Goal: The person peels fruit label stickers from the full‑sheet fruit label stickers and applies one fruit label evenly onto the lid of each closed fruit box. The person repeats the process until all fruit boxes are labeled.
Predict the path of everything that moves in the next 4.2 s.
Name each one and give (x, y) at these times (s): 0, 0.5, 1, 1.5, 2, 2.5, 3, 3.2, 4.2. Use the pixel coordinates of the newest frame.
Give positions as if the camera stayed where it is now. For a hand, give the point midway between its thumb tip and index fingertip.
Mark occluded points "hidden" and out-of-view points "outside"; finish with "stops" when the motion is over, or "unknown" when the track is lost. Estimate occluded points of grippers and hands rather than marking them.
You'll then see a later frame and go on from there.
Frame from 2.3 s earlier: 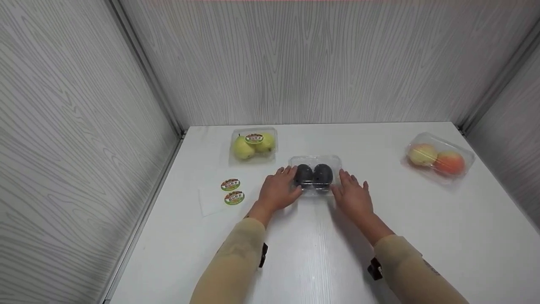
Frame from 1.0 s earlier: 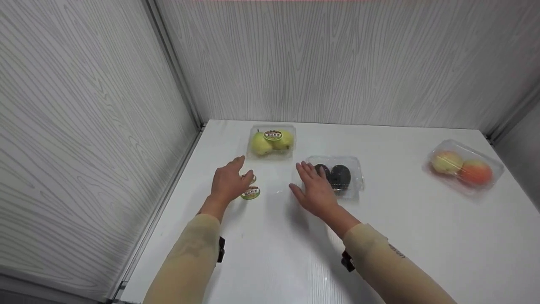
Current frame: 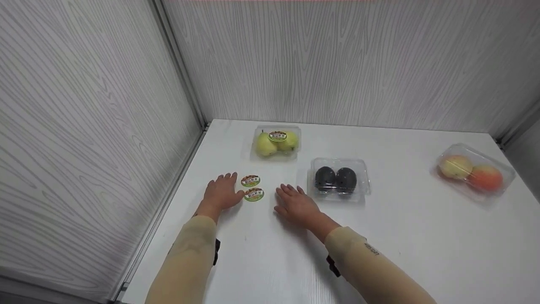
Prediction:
white fruit label sticker sheet: (246, 192) (246, 192) (247, 194) (250, 199) (250, 199) (251, 199) (255, 203) (257, 201) (291, 185)
left hand: (235, 178) (236, 178) (236, 179) (235, 178) (238, 178) (240, 180) (243, 181) (244, 181) (282, 161)
right hand: (273, 194) (274, 195) (276, 196) (277, 197) (277, 196) (279, 196) (280, 197) (281, 194) (295, 162)

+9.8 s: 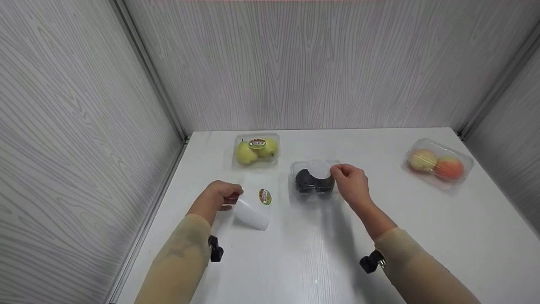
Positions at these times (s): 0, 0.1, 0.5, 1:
white fruit label sticker sheet: (253, 204) (251, 205) (245, 206) (239, 205)
left hand: (238, 189) (235, 191) (223, 193) (221, 187)

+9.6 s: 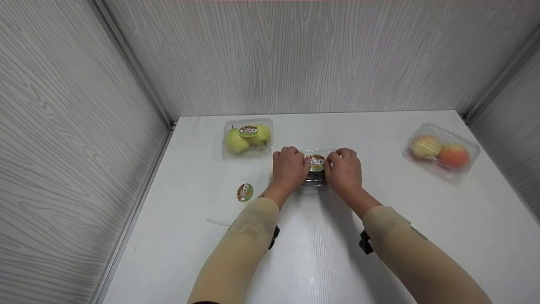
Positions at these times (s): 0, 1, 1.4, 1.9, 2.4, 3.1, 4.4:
left hand: (301, 156) (302, 157) (301, 158) (298, 143) (296, 149) stops
right hand: (324, 159) (324, 160) (323, 160) (325, 146) (322, 146) stops

